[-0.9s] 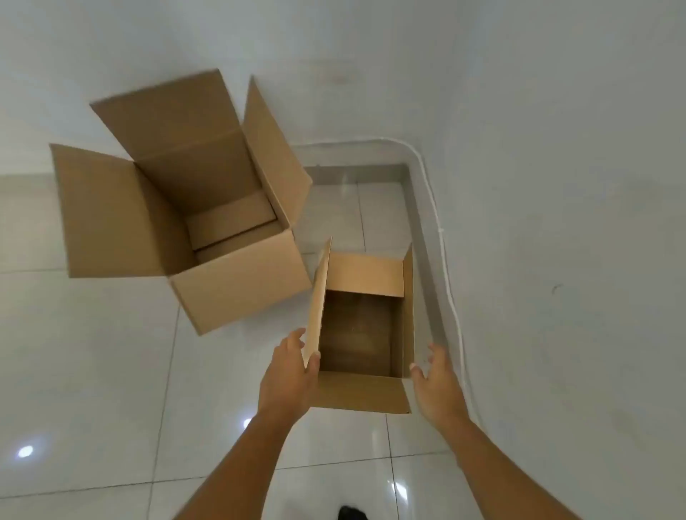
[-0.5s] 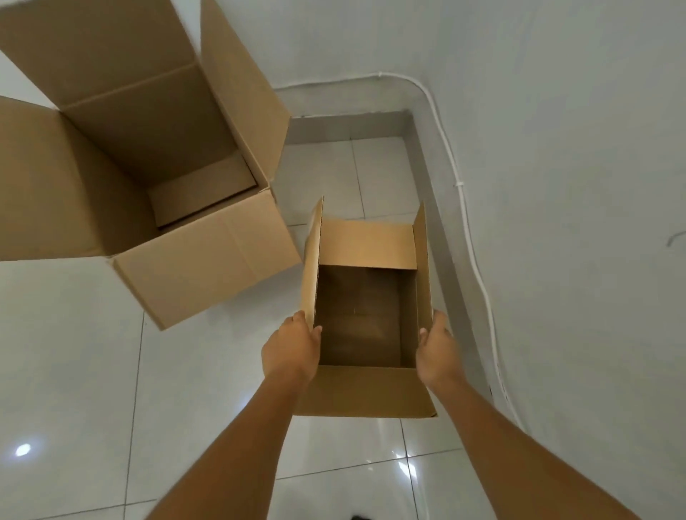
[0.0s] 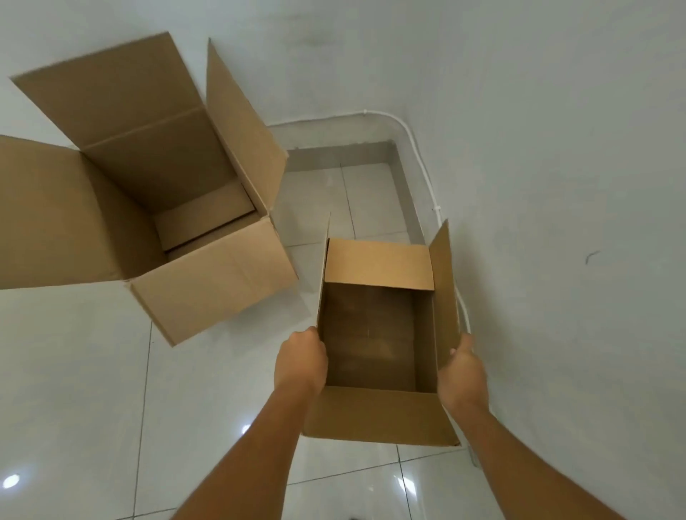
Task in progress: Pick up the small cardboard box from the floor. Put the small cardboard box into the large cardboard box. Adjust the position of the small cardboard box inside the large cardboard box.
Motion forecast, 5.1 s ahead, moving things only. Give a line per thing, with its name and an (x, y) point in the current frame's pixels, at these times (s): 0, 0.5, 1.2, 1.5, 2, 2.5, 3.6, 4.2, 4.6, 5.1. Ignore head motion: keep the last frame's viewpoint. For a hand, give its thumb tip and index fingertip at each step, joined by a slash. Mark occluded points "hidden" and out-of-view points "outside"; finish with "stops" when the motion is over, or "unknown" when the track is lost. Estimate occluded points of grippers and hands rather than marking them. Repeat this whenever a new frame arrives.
small cardboard box: (379, 336) (358, 298) outside outside (12, 76) (108, 153) (168, 199) (140, 207) (56, 232) outside
large cardboard box: (171, 195) (171, 195) (171, 195) (171, 195) (171, 195) (171, 195) (180, 196) (162, 195) (82, 213) outside
left hand: (316, 337)/(317, 339) (243, 310)/(245, 341) outside outside outside (54, 193)/(45, 201) (164, 272)/(169, 253) (109, 282)/(127, 278) (16, 312)/(38, 308) outside
right hand: (454, 369)/(462, 338) (496, 315)/(497, 279) (164, 134)/(183, 89) (74, 43)/(90, 8) (159, 70)/(156, 43) (202, 153)/(203, 137) (238, 237)/(231, 223) (204, 249)/(208, 249) (125, 274)/(131, 273) outside

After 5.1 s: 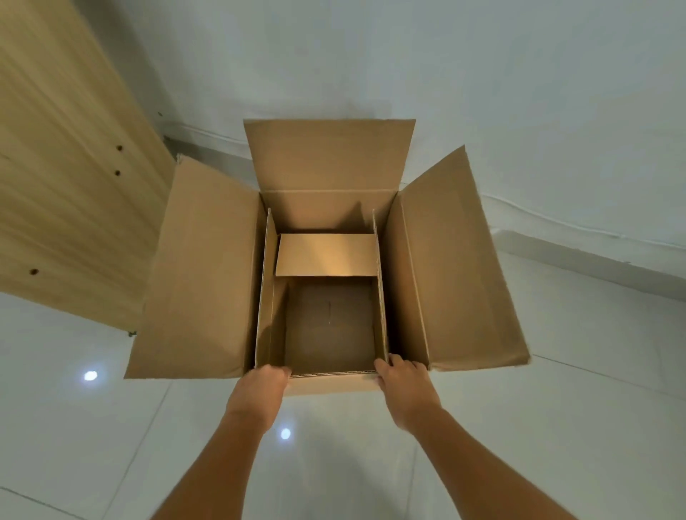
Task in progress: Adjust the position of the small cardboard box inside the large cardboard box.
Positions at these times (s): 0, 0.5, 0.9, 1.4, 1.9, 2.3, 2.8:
small cardboard box: (325, 299) (266, 270) (234, 238) (195, 212) (190, 191) (193, 186) (184, 186)
large cardboard box: (336, 274) (286, 252) (257, 225) (218, 198) (210, 177) (210, 172) (195, 172)
left hand: (282, 378)/(283, 379) (212, 336)/(216, 340) (179, 293)/(179, 295) (141, 262)/(146, 263) (133, 232)/(141, 234) (132, 227)/(133, 233) (123, 233)/(141, 206)
right hand: (383, 378)/(375, 361) (311, 356)/(306, 332) (267, 325)/(266, 302) (228, 299)/(227, 273) (217, 275)/(216, 246) (220, 269)/(219, 238) (186, 253)/(205, 224)

